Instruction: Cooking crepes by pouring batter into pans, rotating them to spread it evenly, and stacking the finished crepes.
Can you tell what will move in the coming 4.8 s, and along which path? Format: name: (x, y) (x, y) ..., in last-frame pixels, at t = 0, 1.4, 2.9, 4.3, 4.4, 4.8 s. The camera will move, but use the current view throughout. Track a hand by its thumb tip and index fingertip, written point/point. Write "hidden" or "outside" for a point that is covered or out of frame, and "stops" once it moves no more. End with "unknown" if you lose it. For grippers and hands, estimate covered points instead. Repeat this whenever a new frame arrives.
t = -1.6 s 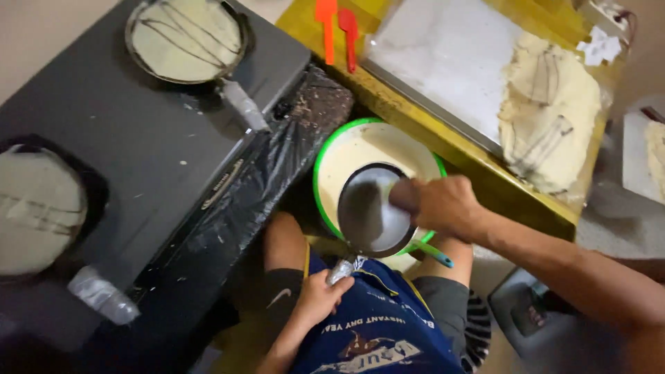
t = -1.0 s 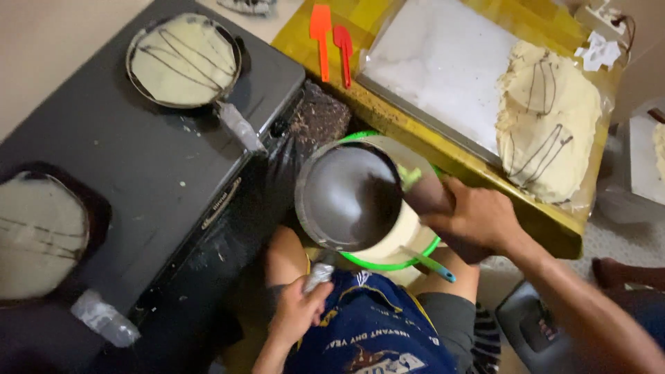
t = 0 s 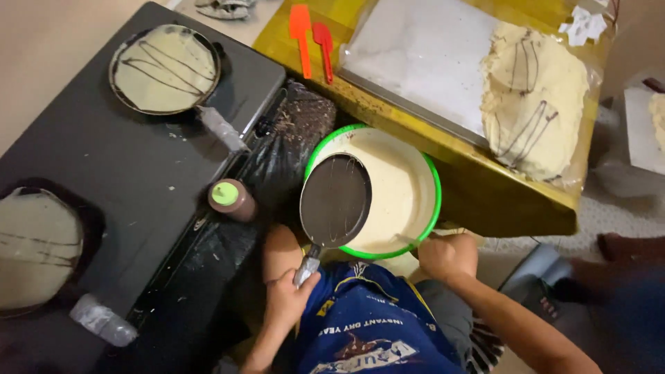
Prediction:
small frying pan with wrapped handle: (336, 201) (343, 187) (407, 210) (415, 217) (414, 216) (408, 215)
ladle with green handle: (409, 241) (416, 174) (477, 200) (461, 194) (456, 197) (466, 194)
left hand: (321, 277)/(299, 290) (310, 248)/(317, 264) (362, 280)/(360, 288) (362, 283)/(359, 290) (361, 282)/(358, 289) (354, 279)/(350, 285)
right hand: (426, 246)/(426, 245) (467, 212)/(458, 190) (527, 259)/(520, 233) (503, 245)/(494, 226) (503, 245)/(493, 227) (515, 252)/(507, 228)

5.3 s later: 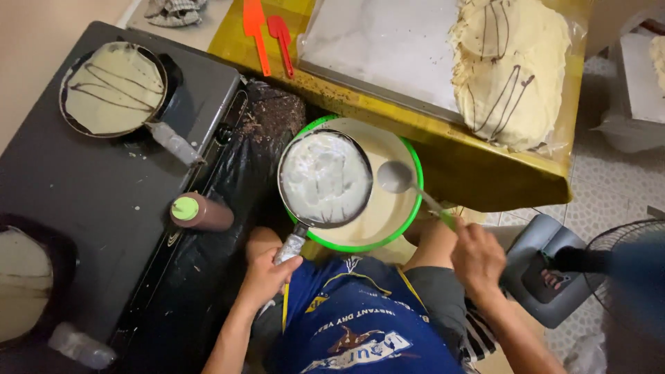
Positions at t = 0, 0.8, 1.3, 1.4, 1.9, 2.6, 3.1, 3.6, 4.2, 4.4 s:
small frying pan with wrapped handle: (325, 179) (335, 180) (327, 180) (329, 180) (334, 180) (335, 177) (322, 196) (198, 83) (108, 90) (104, 83)
small frying pan with wrapped handle: (113, 89) (113, 89) (113, 89) (113, 89) (113, 89) (113, 89) (113, 89) (108, 20) (424, 99) (533, 17)
ladle with green handle: (424, 196) (402, 198) (398, 193) (396, 193) (402, 185) (390, 231) (395, 235) (400, 238) stops
crepe with chocolate stripes: (113, 88) (113, 88) (113, 88) (113, 88) (113, 88) (113, 88) (113, 88) (96, 18) (429, 92) (436, 94)
crepe with chocolate stripes: (325, 179) (333, 181) (325, 181) (327, 181) (332, 181) (318, 193) (310, 201) (198, 83) (108, 90) (104, 83)
left hand: (296, 260)/(294, 266) (309, 253)/(305, 262) (303, 252)/(303, 259) (306, 252)/(306, 259) (308, 252)/(309, 260) (291, 242)/(278, 249) (314, 262)/(315, 268) (233, 172)/(240, 181) (141, 138)/(171, 137) (178, 180)/(231, 167)
right hand: (467, 233)/(463, 217) (460, 245)/(453, 224) (456, 238)/(448, 220) (456, 236)/(444, 221) (461, 234)/(451, 219) (411, 254)/(409, 237) (302, 186)/(304, 172) (161, 80)/(160, 100) (470, 173)/(463, 175) (529, 119)/(541, 100)

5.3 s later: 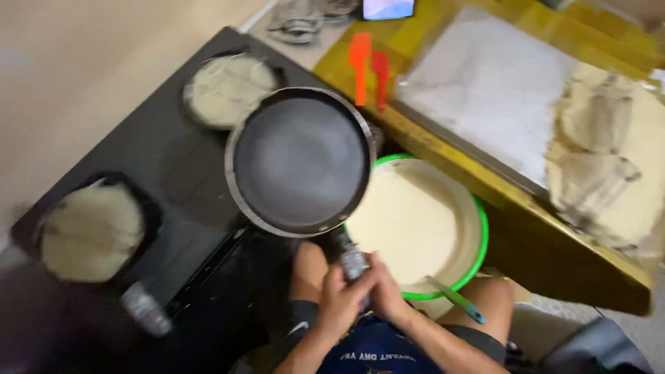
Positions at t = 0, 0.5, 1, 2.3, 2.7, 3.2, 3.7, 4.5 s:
small frying pan with wrapped handle: (300, 161) (201, 197) (410, 245) (261, 161) (381, 205) (392, 217) (398, 203) (409, 196)
chocolate squeeze bottle with green cap: (289, 218) (298, 217) (437, 256) hidden (296, 205) stops
ladle with green handle: (453, 297) (453, 297) (453, 297) (453, 297) (447, 293) (489, 246) (462, 236) (459, 249)
left hand: (376, 280)/(371, 259) (248, 310)/(250, 310) (376, 318)/(372, 328) (292, 303)/(292, 304) (352, 294)/(338, 300) (355, 265)/(335, 268) (368, 251)/(360, 269) (394, 276)/(394, 290)
right hand: (378, 258)/(352, 260) (287, 236)/(298, 203) (437, 277)/(446, 258) (306, 229)/(308, 204) (466, 296)/(470, 298) (540, 278)/(546, 270) (514, 286)/(516, 262) (519, 300)/(521, 275)

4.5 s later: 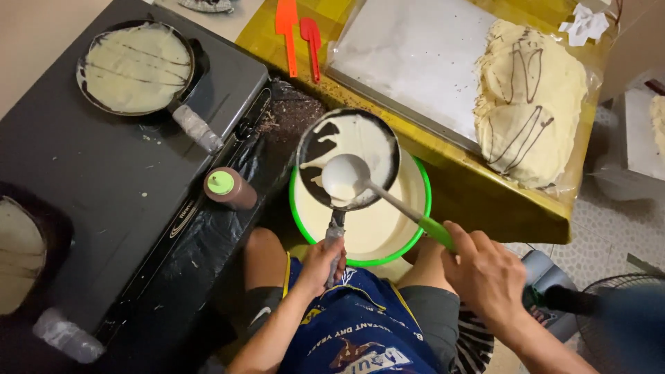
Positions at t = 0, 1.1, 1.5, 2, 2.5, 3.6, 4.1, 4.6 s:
small frying pan with wrapped handle: (348, 159) (348, 186) (364, 191) (356, 189) (366, 185) outside hidden hidden
small frying pan with wrapped handle: (16, 256) (16, 256) (16, 256) (16, 256) (16, 256) (345, 165) (579, 65) (554, 45)
ladle with green handle: (395, 204) (432, 207) (396, 246) (392, 247) (403, 254) stops
crepe with chocolate stripes: (16, 256) (16, 256) (16, 256) (16, 256) (16, 256) (344, 165) (439, 116) (515, 76)
left hand: (340, 241)/(342, 254) (320, 249)/(299, 254) (302, 244)/(291, 254) (291, 245)/(291, 248) (319, 246)/(310, 249) (27, 304)/(55, 287) unknown
right hand: (451, 243)/(452, 219) (463, 254)/(471, 242) (423, 263)/(425, 262) (404, 259)/(414, 254) (142, 311)/(151, 291) (417, 258)/(387, 240) (550, 167)/(578, 140) (557, 139)/(579, 109)

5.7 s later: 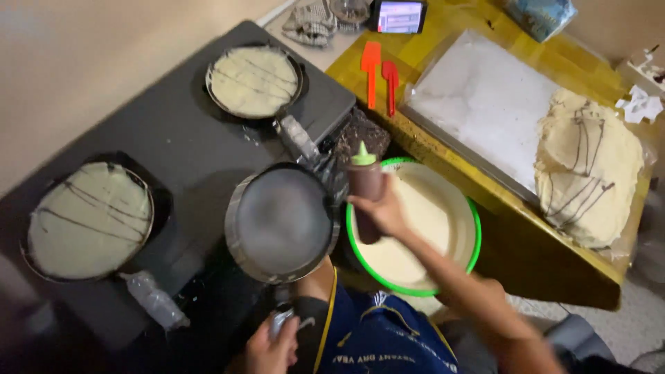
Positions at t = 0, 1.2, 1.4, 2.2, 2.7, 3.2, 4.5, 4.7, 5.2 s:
small frying pan with wrapped handle: (283, 222) (245, 194) (142, 215) (399, 224) (407, 218) (396, 202) (459, 251) (466, 248) (468, 250)
chocolate squeeze bottle with green cap: (365, 195) (374, 201) (294, 202) (288, 207) stops
ladle with green handle: (450, 293) (450, 293) (450, 293) (463, 250) (468, 255) (469, 219) (489, 253) (501, 258) (519, 243)
left hand: (296, 322)/(295, 325) (291, 309)/(289, 306) (252, 336)/(252, 336) (364, 276)/(343, 285) (367, 256)/(355, 267) (358, 248)/(354, 267) (407, 293)/(389, 300) (401, 304)/(394, 309) (397, 299)/(389, 310)
right hand: (353, 205)/(375, 176) (364, 222)/(373, 193) (290, 224)/(302, 188) (497, 269)/(493, 269) (528, 301)/(524, 278) (524, 267)/(516, 243) (534, 310)/(535, 288) (567, 319)/(563, 295) (575, 314)/(581, 288)

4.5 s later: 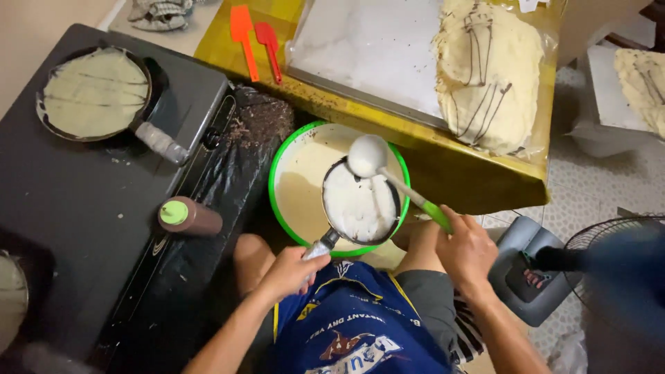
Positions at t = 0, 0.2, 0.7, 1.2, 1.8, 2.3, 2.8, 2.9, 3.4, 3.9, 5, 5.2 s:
small frying pan with wrapped handle: (95, 95) (95, 95) (95, 95) (95, 95) (95, 95) (80, 52) (349, 121) (381, 141) (483, 61) (451, 19) (278, 210) (341, 214)
small frying pan with wrapped handle: (361, 201) (367, 195) (367, 198) (340, 183) (295, 166) (225, 103) (83, 79) (84, 86) (102, 91) stops
chocolate squeeze bottle with green cap: (190, 217) (190, 217) (190, 217) (190, 217) (190, 217) (190, 217) (190, 217) (190, 217) (190, 217) (190, 217) (340, 213) (364, 205)
ladle with green handle: (402, 188) (407, 191) (420, 170) (385, 227) (397, 234) stops
crepe with chocolate stripes: (95, 95) (95, 95) (95, 95) (95, 95) (95, 95) (75, 51) (349, 120) (381, 141) (437, 125) (489, 111) stops
left hand: (329, 257)/(316, 269) (328, 269)/(324, 275) (320, 267)/(317, 279) (280, 244)/(275, 249) (287, 238)/(279, 244) (246, 192)/(252, 201) (145, 125)/(155, 128) (138, 129)/(152, 133) (270, 219)/(302, 235) (338, 220)/(337, 210) (279, 303)/(279, 311) (323, 293)/(320, 305)
right hand: (447, 230)/(444, 209) (468, 231)/(460, 210) (476, 223)/(476, 197) (411, 236)/(413, 233) (322, 165)/(327, 161) (129, 91)/(125, 109) (408, 193)/(384, 187) (432, 214)/(411, 205) (514, 125)/(526, 98) (481, 111)/(484, 105) (322, 241)/(328, 197) (369, 227)/(372, 200)

